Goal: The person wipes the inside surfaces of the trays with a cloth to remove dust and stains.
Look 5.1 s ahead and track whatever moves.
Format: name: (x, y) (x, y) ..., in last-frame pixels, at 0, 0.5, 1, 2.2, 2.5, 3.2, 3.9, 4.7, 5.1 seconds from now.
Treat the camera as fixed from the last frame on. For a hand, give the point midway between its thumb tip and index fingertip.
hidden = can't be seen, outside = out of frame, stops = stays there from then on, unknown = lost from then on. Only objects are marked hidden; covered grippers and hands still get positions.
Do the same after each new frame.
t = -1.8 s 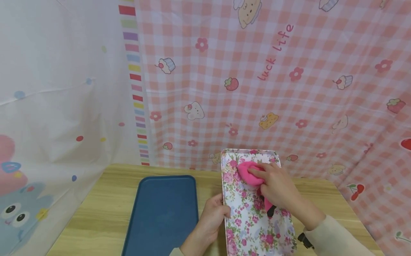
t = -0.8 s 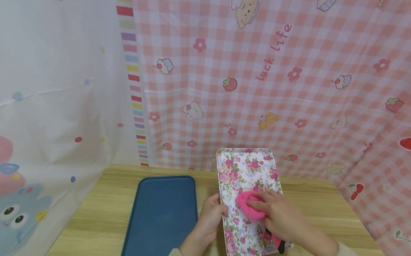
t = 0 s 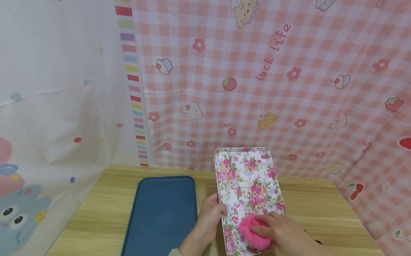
white floral tray: (250, 200) (250, 200) (251, 200) (256, 206) (256, 205) (255, 205) (254, 203) stops
pink cleaning cloth: (255, 232) (260, 240) (262, 223) (258, 174) (261, 166) (268, 166) (269, 183) (273, 206) (276, 220)
right hand: (249, 233) (256, 240) (263, 220) (259, 171) (260, 165) (268, 165) (268, 181) (272, 205) (276, 218)

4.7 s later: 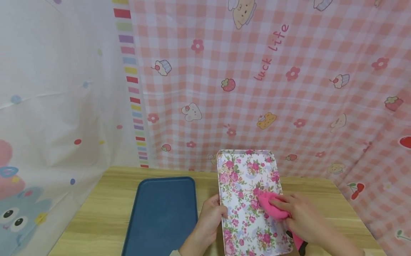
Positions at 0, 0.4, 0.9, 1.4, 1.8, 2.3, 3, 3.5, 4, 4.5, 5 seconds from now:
white floral tray: (253, 203) (252, 201) (250, 201) (249, 202) (248, 201) (249, 203) (252, 214) (252, 217) stops
pink cleaning cloth: (274, 206) (277, 220) (278, 231) (284, 243) (295, 244) (311, 229) (315, 224) (315, 225) (313, 225) (312, 223) (311, 220)
left hand: (228, 203) (228, 203) (228, 203) (227, 203) (226, 202) (227, 203) (231, 208) (229, 211) (229, 212) stops
right hand: (273, 205) (277, 218) (277, 228) (284, 240) (295, 239) (309, 226) (311, 220) (312, 220) (310, 220) (306, 218) (306, 215)

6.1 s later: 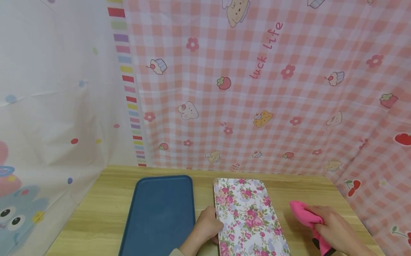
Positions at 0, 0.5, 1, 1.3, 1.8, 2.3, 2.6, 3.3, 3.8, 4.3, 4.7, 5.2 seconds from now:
dark blue tray: (161, 216) (161, 216) (161, 216) (161, 216) (161, 216) (161, 216) (161, 216) (161, 216) (160, 215) (160, 212) (163, 209) (172, 203)
pink cleaning cloth: (308, 216) (307, 216) (305, 215) (305, 213) (303, 213) (303, 212) (304, 212) (304, 213) (305, 214) (306, 212) (304, 207) (297, 196)
left hand: (220, 219) (219, 221) (216, 219) (215, 198) (194, 185) (161, 190) (145, 196) (133, 208) (138, 207) (143, 203) (143, 202) (149, 198)
right hand: (302, 212) (302, 212) (299, 212) (300, 210) (297, 209) (298, 209) (299, 209) (299, 210) (300, 211) (300, 208) (299, 202) (292, 191)

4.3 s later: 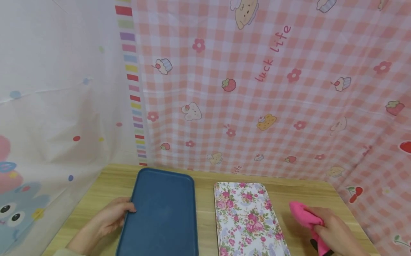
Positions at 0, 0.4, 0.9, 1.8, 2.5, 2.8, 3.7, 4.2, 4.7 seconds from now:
dark blue tray: (161, 213) (164, 210) (173, 205) (195, 201) (206, 202) (208, 204) stops
pink cleaning cloth: (307, 217) (305, 212) (299, 201) (276, 185) (250, 169) (238, 166) (229, 165) (223, 163) (207, 163)
left hand: (143, 203) (143, 202) (149, 198) (170, 195) (179, 197) (182, 196) stops
right hand: (301, 213) (300, 207) (294, 195) (272, 179) (250, 166) (240, 162) (230, 161) (224, 159) (209, 160)

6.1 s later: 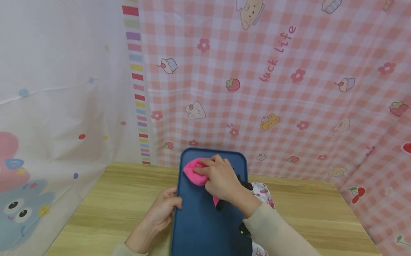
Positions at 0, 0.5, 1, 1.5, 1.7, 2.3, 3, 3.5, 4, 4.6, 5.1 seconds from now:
pink cleaning cloth: (197, 172) (215, 170) (228, 170) (224, 174) (219, 174) (200, 176) (186, 181) (189, 187) (209, 183) (226, 182) (226, 185)
right hand: (201, 170) (217, 169) (229, 169) (225, 172) (220, 173) (201, 176) (190, 180) (195, 187) (214, 182) (228, 180) (228, 183)

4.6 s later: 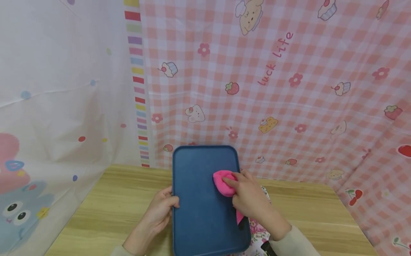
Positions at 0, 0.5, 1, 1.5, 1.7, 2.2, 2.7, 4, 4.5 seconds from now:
pink cleaning cloth: (225, 183) (226, 187) (212, 190) (194, 195) (191, 196) (197, 201) (214, 199) (214, 203) (200, 209)
right hand: (228, 182) (227, 185) (214, 189) (198, 194) (195, 196) (202, 202) (218, 200) (216, 202) (203, 208)

